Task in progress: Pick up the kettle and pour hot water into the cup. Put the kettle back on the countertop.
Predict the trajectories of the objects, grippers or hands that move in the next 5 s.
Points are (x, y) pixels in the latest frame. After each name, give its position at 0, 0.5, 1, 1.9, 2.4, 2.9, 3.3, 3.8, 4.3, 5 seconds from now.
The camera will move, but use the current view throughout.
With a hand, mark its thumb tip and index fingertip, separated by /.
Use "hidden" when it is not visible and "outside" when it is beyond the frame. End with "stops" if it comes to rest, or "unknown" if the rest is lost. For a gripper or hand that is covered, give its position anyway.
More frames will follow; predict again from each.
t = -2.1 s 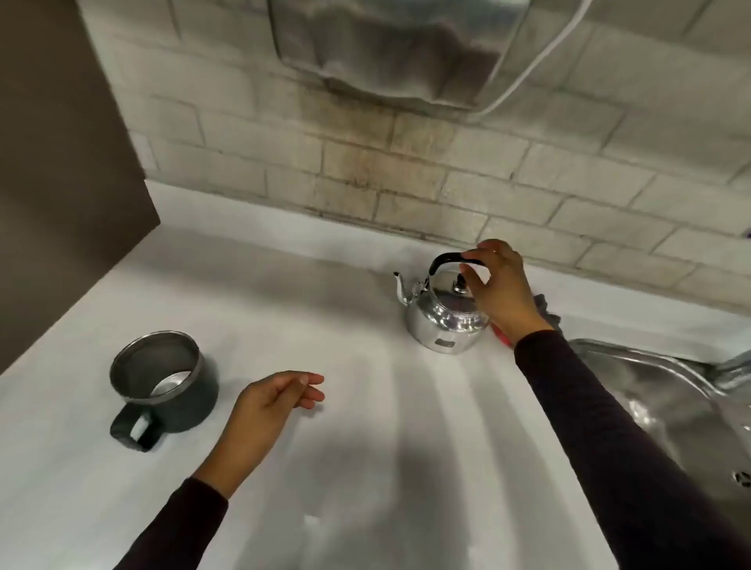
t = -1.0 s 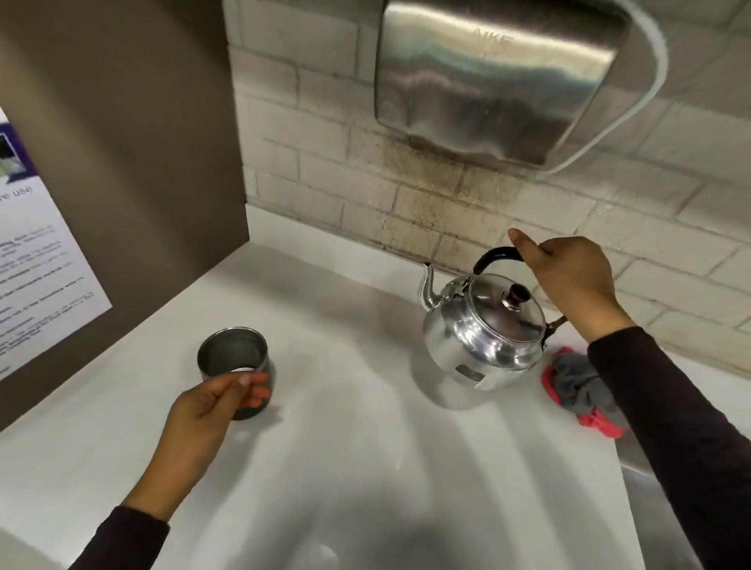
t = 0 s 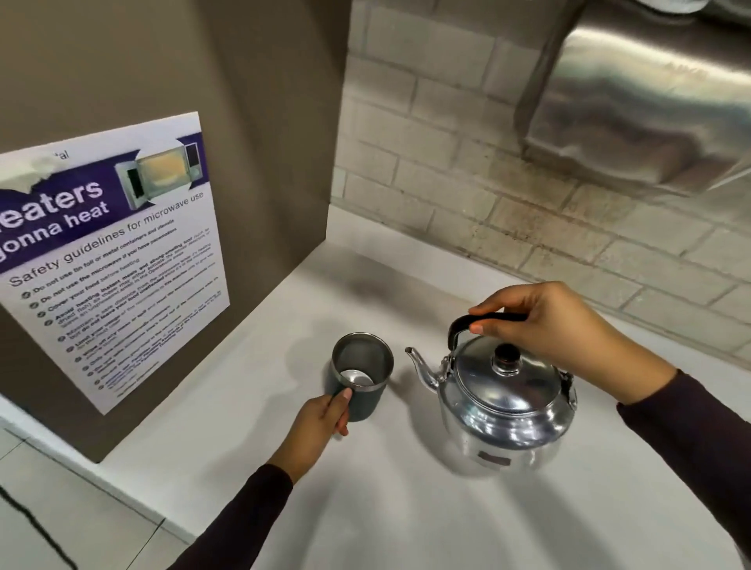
silver kettle with black handle: (506, 405) (510, 406) (531, 403) (562, 412) (560, 413) (564, 415) (553, 422) (515, 445) (585, 439) (628, 390)
left hand: (347, 388)/(338, 428) (348, 390)/(335, 427) (348, 390)/(336, 428) (348, 388)/(340, 429) (347, 386)/(338, 425) (347, 387)/(339, 428) (347, 387)/(337, 427) (343, 386)/(342, 419) (363, 351)/(370, 380) (502, 395)/(507, 421)
right hand: (466, 329)/(462, 314) (437, 322)/(439, 312) (440, 320)/(440, 307) (456, 320)/(457, 307) (454, 322)/(460, 316) (454, 320)/(461, 312) (468, 323)/(480, 315) (512, 347)/(569, 382) (598, 331)/(638, 377) (617, 340)/(636, 350)

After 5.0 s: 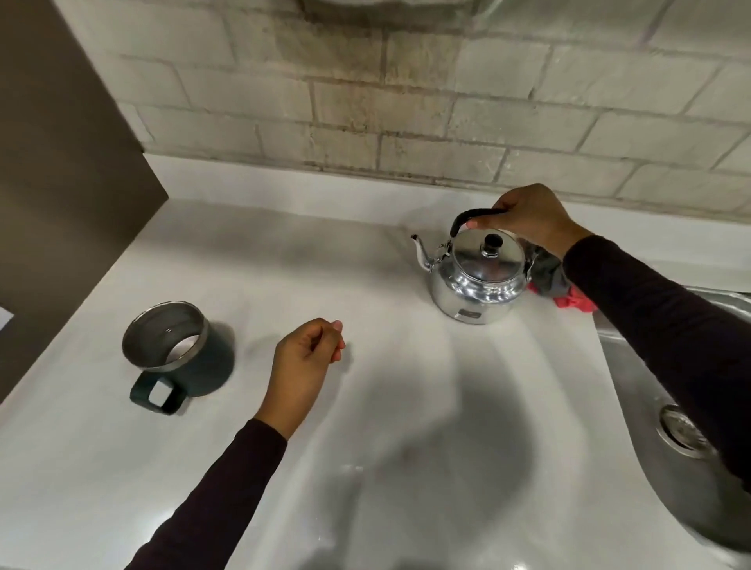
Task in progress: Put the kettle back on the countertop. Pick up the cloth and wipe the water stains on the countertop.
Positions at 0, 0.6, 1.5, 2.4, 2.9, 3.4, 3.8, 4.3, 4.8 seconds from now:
silver kettle with black handle: (479, 275) (476, 260) stops
red cloth: (573, 300) (573, 300) (575, 294) (608, 252) (602, 276) (362, 369) (326, 406) (299, 396) (277, 370)
left hand: (334, 325)/(338, 352) (365, 325)/(374, 354) (457, 351)/(462, 378) (457, 355)/(465, 383) (390, 335)/(395, 368) (245, 332)/(254, 366) (171, 363)/(185, 390) (137, 375)/(139, 383) (162, 368)/(149, 405)
right hand: (466, 222)/(492, 227) (498, 192)/(491, 193) (589, 301)/(586, 294) (640, 235)/(667, 221) (649, 182)/(705, 168) (484, 212)/(502, 196) (318, 389)/(359, 349) (286, 410)/(304, 346) (277, 377)/(301, 340)

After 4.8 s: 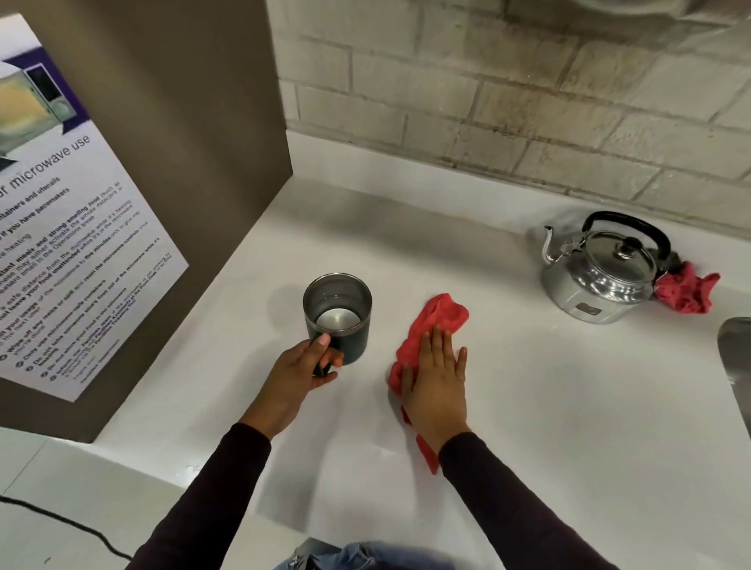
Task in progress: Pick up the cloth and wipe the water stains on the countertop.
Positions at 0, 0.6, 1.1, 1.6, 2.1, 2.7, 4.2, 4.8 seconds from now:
dark green metal mug: (338, 317) (249, 296) (228, 300) (223, 318) (266, 316) (316, 322) (502, 353) (502, 353)
red cloth: (420, 353) (327, 286) (369, 367) (296, 270) (334, 410) (417, 389) outside (696, 279)
left hand: (325, 333)/(320, 366) (222, 317)/(215, 359) (203, 323)/(222, 360) (204, 349)/(201, 395) (253, 340)/(243, 377) (307, 343)/(306, 376) (570, 340)/(573, 364) (563, 335)/(565, 359)
right hand: (410, 359)/(429, 327) (316, 291)/(311, 272) (386, 391)/(360, 367) (283, 326)/(277, 307) (355, 443)/(330, 419) (419, 411)/(411, 383) outside (658, 299)/(676, 276)

